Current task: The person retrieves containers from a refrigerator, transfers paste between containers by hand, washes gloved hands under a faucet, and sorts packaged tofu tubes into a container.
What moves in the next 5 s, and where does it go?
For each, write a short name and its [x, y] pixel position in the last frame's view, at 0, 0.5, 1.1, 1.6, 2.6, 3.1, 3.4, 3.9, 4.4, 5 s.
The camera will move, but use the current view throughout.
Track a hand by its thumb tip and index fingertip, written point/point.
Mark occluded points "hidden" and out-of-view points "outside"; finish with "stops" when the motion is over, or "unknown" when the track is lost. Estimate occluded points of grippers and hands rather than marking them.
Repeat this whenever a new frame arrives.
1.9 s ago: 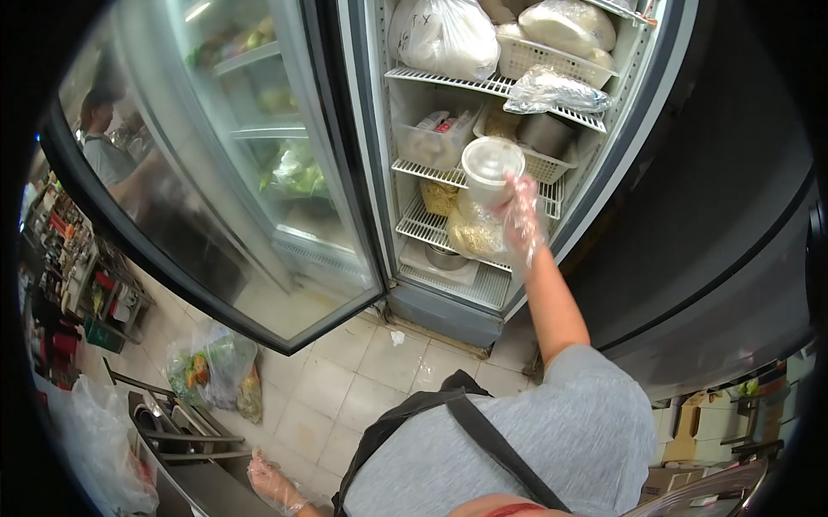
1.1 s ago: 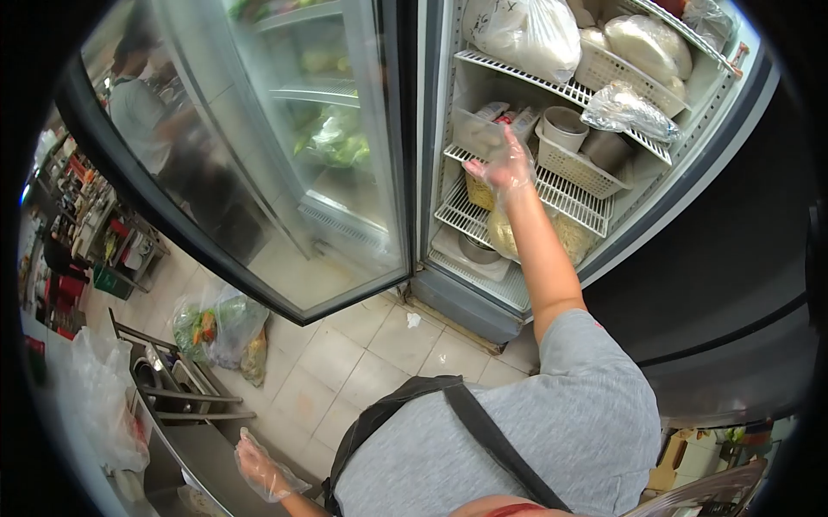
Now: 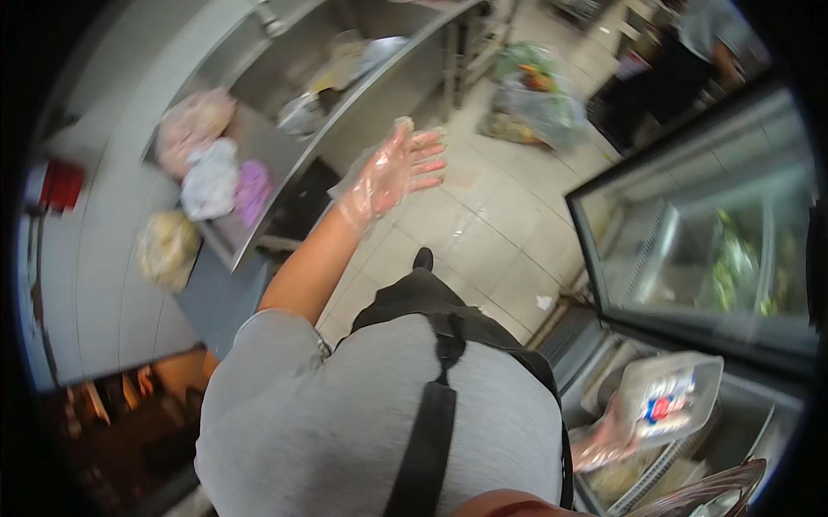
clear rectangular plastic container: [668, 398] [515, 173] [245, 139] [245, 147] stops
round clear lid with green specks: hidden [351, 57] [351, 57] [351, 57] [351, 57] [351, 57] [351, 57] [351, 57] [326, 76] [325, 74]
bunch of packaged tofu tubes: [666, 403] [518, 181] [245, 141] stops
left hand: [398, 122]/[434, 135] [251, 142]/[256, 141] [162, 244]/[163, 244] [190, 67]/[214, 54] [284, 26]/[288, 28] [325, 29]/[307, 35] [287, 41]/[293, 50] [304, 53]/[305, 54] [302, 49]/[300, 53] [299, 43]/[297, 47]
right hand: [637, 421]/[650, 398] [540, 250]/[540, 217] [258, 126]/[264, 128] [295, 22]/[285, 48] [275, 33]/[279, 34] [301, 21]/[298, 38] [297, 36]/[292, 47] [310, 52]/[314, 56] [325, 65]/[325, 65] [326, 66]/[326, 65]

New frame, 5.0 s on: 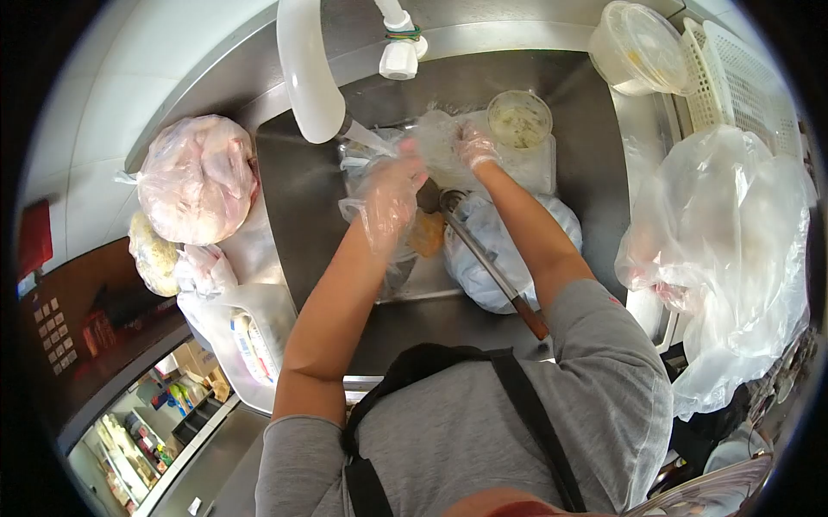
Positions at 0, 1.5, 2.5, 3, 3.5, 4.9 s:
round clear lid with green specks: [446, 149] hidden [767, 262] hidden [802, 301] [764, 260]
round clear tub with green residue: [519, 120] hidden [767, 286] stops
left hand: [413, 156]/[410, 144] [380, 260]/[387, 244] [394, 134]/[402, 122] [396, 159]/[402, 146] [440, 285]/[447, 259] [384, 192]/[389, 169]

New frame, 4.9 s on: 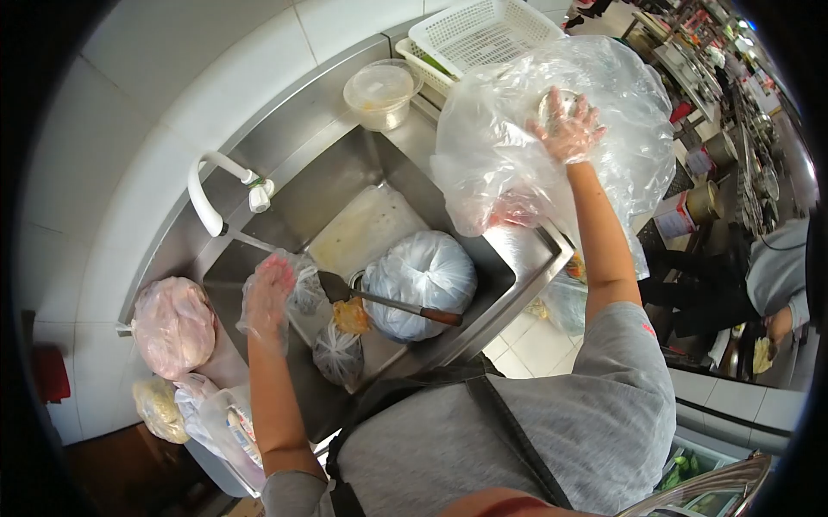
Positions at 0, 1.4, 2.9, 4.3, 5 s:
clear rectangular plastic container: [237, 429] [237, 429] [237, 429] [237, 429] [248, 447]
round clear lid with green specks: [561, 114] [591, 132] stops
small bag of orange paste: [351, 315] [351, 315] [333, 314] [515, 142] [522, 141]
bunch of packaged tofu tubes: [242, 433] [242, 433] [242, 433] [242, 433] [259, 447]
left hand: [274, 270]/[275, 259] [294, 257]/[293, 261] [343, 308]/[339, 303] [308, 385]/[298, 364] [233, 492]/[225, 484]
right hand: [529, 123]/[554, 89] [282, 252]/[278, 254] [256, 195]/[251, 200] [519, 156]/[509, 136] [330, 305]/[324, 294]

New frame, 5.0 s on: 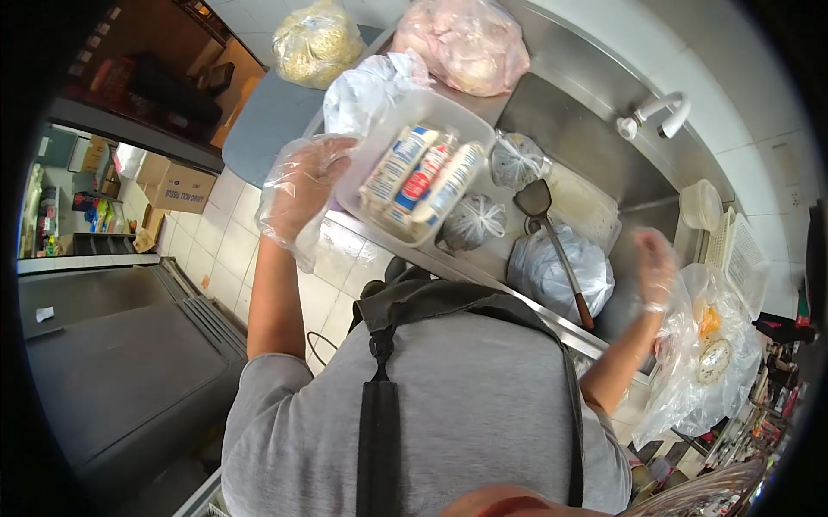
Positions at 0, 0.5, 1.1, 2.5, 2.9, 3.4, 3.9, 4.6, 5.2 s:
clear rectangular plastic container: [415, 168] [436, 176] [426, 173] stops
white plastic bag of tofu tubes: [369, 97] [369, 97] [382, 105] [385, 103] [384, 95] [383, 86] [380, 88] [381, 87] [381, 98]
bunch of packaged tofu tubes: [419, 182] [435, 188] [424, 184] stops
left hand: [350, 162]/[353, 146] [369, 175]/[377, 167] [388, 66]/[385, 62] [342, 105]/[347, 90] [354, 103]/[350, 94] [360, 109]/[350, 94] [350, 113]/[344, 99] [345, 114]/[345, 102] [372, 102]/[369, 89]
right hand: [644, 243]/[645, 234] [461, 184]/[453, 176] [444, 203]/[465, 183] [358, 92]/[361, 89] [360, 107]/[363, 102] [345, 113]/[347, 108] [348, 105]/[349, 101] [357, 103]/[357, 99] [371, 100]/[370, 94]

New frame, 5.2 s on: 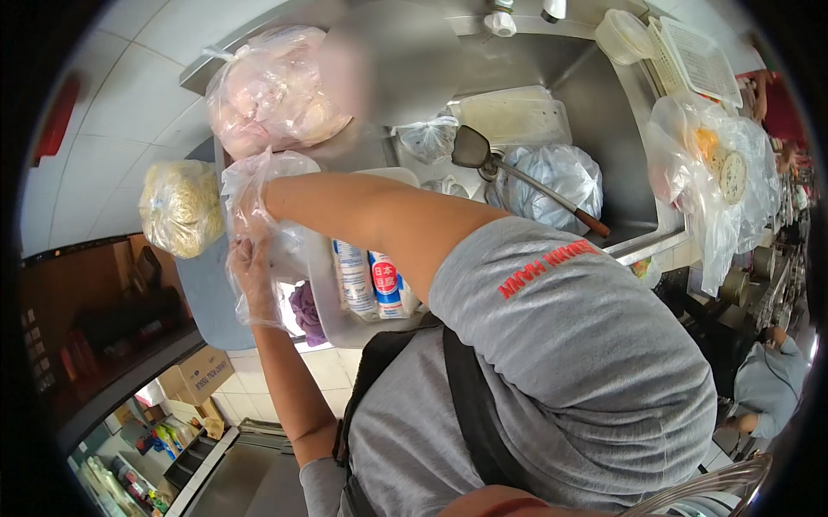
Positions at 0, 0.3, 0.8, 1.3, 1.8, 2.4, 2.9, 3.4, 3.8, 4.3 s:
clear rectangular plastic container: [369, 265] [369, 265] [369, 265] [369, 265] [369, 265] [366, 259] [368, 284] [355, 283] stops
white plastic bag of tofu tubes: [269, 213] [264, 219] [260, 245] [252, 255] [254, 246] [244, 293] stops
bunch of packaged tofu tubes: [375, 278] [375, 278] [375, 278] [375, 278] [375, 278] [375, 269] [388, 274] [396, 260] [388, 263] [378, 271]
left hand: [266, 238]/[253, 224] [258, 249]/[249, 241] [249, 255]/[242, 256] [231, 269]/[224, 268] [244, 297]/[240, 296] [287, 318]/[283, 311] [376, 203]/[371, 183] [381, 225]/[374, 209] [370, 222]/[363, 210] [371, 218]/[364, 214]
right hand: [264, 233]/[258, 226] [250, 230]/[253, 225] [246, 233]/[237, 244] [237, 227]/[239, 218] [333, 76]/[328, 76] [385, 180]/[383, 165] [398, 213]/[382, 200] [408, 196]/[406, 179] [404, 200]/[398, 193] [383, 228]/[390, 221]

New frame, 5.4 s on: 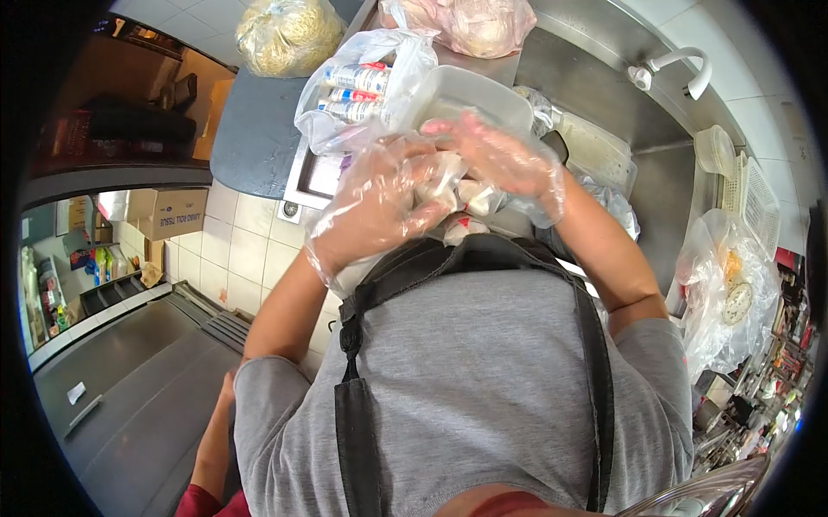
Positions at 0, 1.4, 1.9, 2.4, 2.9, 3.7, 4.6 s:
bunch of packaged tofu tubes: [461, 198] [427, 196] [424, 196] [433, 195] stops
packaged tofu tube: [358, 79] [359, 54] [452, 82] [488, 105] [467, 102] [461, 99] [439, 97]
left hand: [443, 213]/[446, 163] [329, 77]/[356, 21] [480, 63]/[442, 38] [482, 131]/[461, 106] [492, 135]/[472, 99] [458, 142]/[442, 125] [446, 99]/[452, 90]
right hand: [458, 119]/[419, 135] [442, 142]/[421, 134] [450, 161]/[430, 148] [470, 163]/[464, 149] [447, 137]/[472, 122] [465, 132]/[480, 97] [455, 131]/[455, 124]

